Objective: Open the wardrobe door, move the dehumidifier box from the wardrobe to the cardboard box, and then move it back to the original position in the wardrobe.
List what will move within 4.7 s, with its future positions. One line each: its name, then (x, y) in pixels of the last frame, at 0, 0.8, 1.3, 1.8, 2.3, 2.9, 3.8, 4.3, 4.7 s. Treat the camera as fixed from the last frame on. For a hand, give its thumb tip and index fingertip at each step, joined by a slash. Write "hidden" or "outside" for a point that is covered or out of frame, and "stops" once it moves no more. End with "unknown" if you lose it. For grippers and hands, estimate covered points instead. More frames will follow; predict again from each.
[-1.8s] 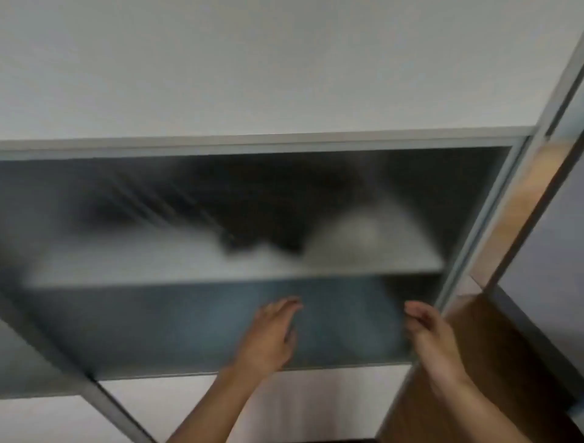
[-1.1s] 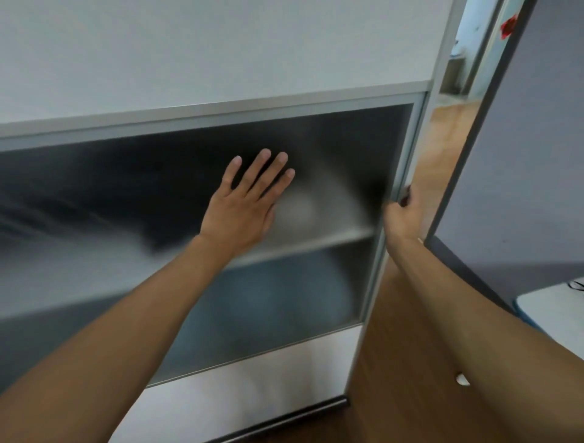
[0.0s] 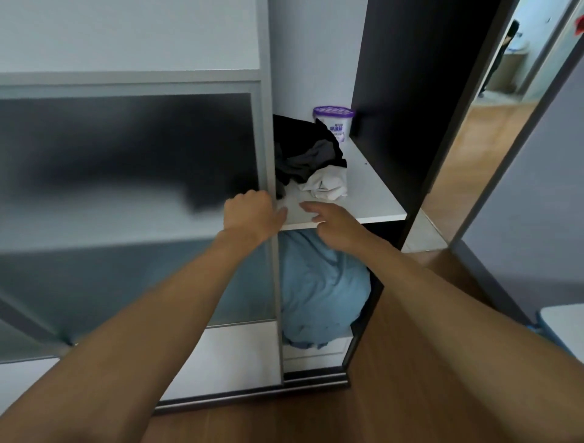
sliding wardrobe door with frosted glass: (128, 215) (56, 228) outside stops
dehumidifier box with purple lid: (333, 124) (333, 124) (333, 124) (333, 124) (333, 124) (334, 122) (336, 100) (280, 151) (56, 327)
loose black garment: (299, 142) (299, 142) (299, 142) (299, 142) (229, 128) (204, 139) stops
left hand: (282, 206)/(262, 216) (169, 226)/(153, 228) (245, 234)/(242, 226) (296, 156)/(304, 150) (313, 115)/(313, 114) (319, 116)/(326, 123) (323, 77)/(330, 89) (252, 137)/(262, 142) outside
right hand: (325, 227)/(304, 202) (353, 235)/(348, 220) (359, 233)/(351, 218) (359, 190)/(354, 178) (336, 167)/(319, 161) (346, 118)/(338, 125) (359, 82)/(346, 93) (302, 127)/(286, 135) (89, 262)/(60, 288)

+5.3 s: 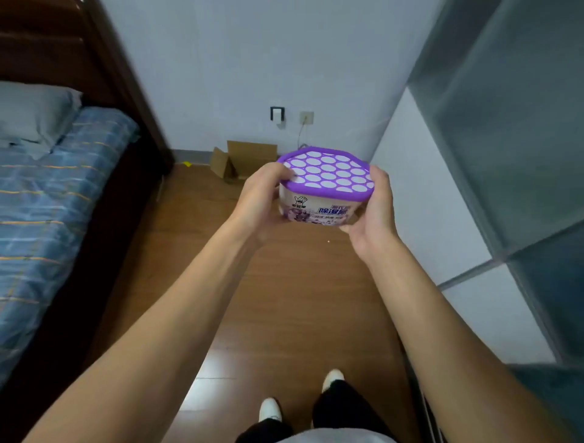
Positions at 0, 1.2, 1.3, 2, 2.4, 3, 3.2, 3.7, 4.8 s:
dehumidifier box with purple lid: (324, 186) (244, 71) (240, 72) (244, 136) (250, 167) (251, 177) stops
left hand: (294, 178)/(298, 174) (230, 65)/(230, 73) (226, 68)/(226, 74) (233, 134)/(234, 134) (242, 162)/(243, 166) (246, 172)/(242, 177) (243, 158)/(241, 161) (213, 100)/(217, 99) (262, 237)/(256, 235)
right hand: (366, 168)/(344, 176) (260, 70)/(257, 74) (254, 70)/(252, 76) (252, 133)/(252, 137) (257, 163)/(256, 167) (258, 171)/(258, 175) (255, 156)/(254, 154) (238, 97)/(235, 96) (218, 184)/(220, 186)

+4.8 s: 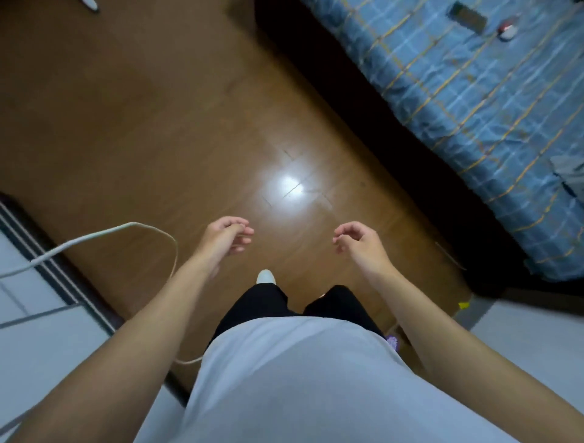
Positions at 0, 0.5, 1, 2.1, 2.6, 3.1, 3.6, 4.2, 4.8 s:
left hand: (240, 230)/(247, 226) (151, 134)/(157, 128) (119, 198)/(129, 197) outside outside outside outside outside outside
right hand: (341, 240)/(335, 239) (314, 178)/(311, 183) (137, 22)/(129, 20) outside outside outside outside outside outside

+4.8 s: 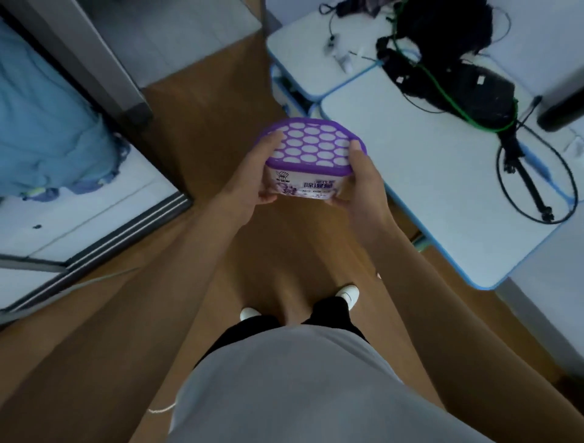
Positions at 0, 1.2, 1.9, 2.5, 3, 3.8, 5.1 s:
dehumidifier box with purple lid: (311, 158) outside outside outside outside outside outside
left hand: (282, 134)/(285, 149) outside unknown
right hand: (348, 145)/(338, 149) outside outside outside outside outside outside

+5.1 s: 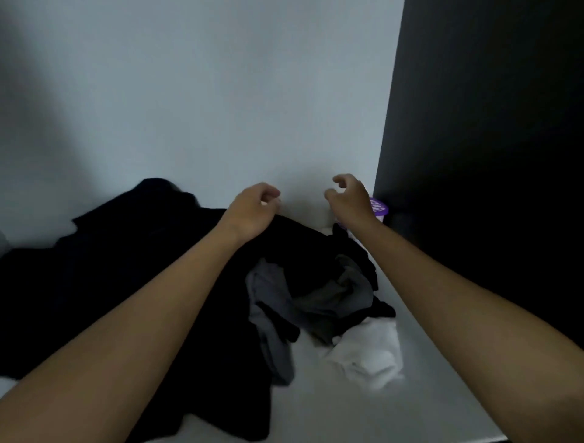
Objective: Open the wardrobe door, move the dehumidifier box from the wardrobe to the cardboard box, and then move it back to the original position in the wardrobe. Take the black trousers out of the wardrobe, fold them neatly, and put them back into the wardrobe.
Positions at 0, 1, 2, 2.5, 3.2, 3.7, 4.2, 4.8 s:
black trousers: (32, 306) (32, 306) outside outside outside outside outside outside
loose black garment: (155, 260) (155, 260) (86, 323) (39, 388) (34, 441) (79, 436) (94, 388) (94, 388)
left hand: (278, 202)/(279, 197) outside outside outside outside outside unknown
right hand: (327, 192)/(332, 179) outside outside outside outside outside outside outside

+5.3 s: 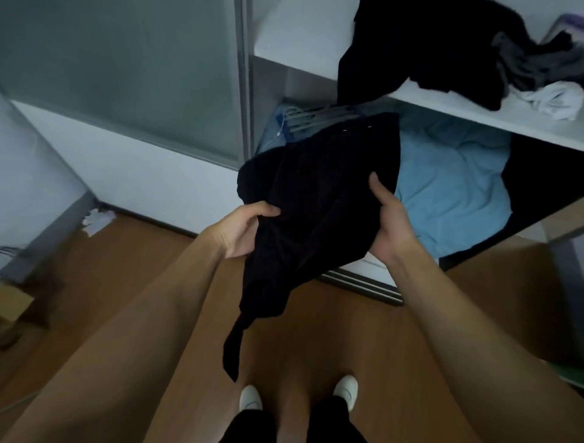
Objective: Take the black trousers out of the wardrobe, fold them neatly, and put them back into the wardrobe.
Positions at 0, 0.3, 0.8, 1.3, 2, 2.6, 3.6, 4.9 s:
black trousers: (315, 210) (334, 218) (396, 261) (414, 280) (442, 258) (424, 277) (430, 258) (423, 309)
left hand: (282, 214)/(296, 209) (247, 186)/(290, 190) (335, 191)/(327, 189) (370, 209)/(363, 221) (449, 223)/(459, 229) (414, 216)/(390, 205) (433, 172)/(425, 186) (391, 241)/(400, 254)
right hand: (366, 172)/(345, 178) (405, 157)/(376, 155) (511, 211)/(481, 201) (500, 265)/(492, 255) (451, 233)/(447, 218) (473, 261)/(453, 248) (490, 253)/(471, 249) (485, 295)/(459, 285)

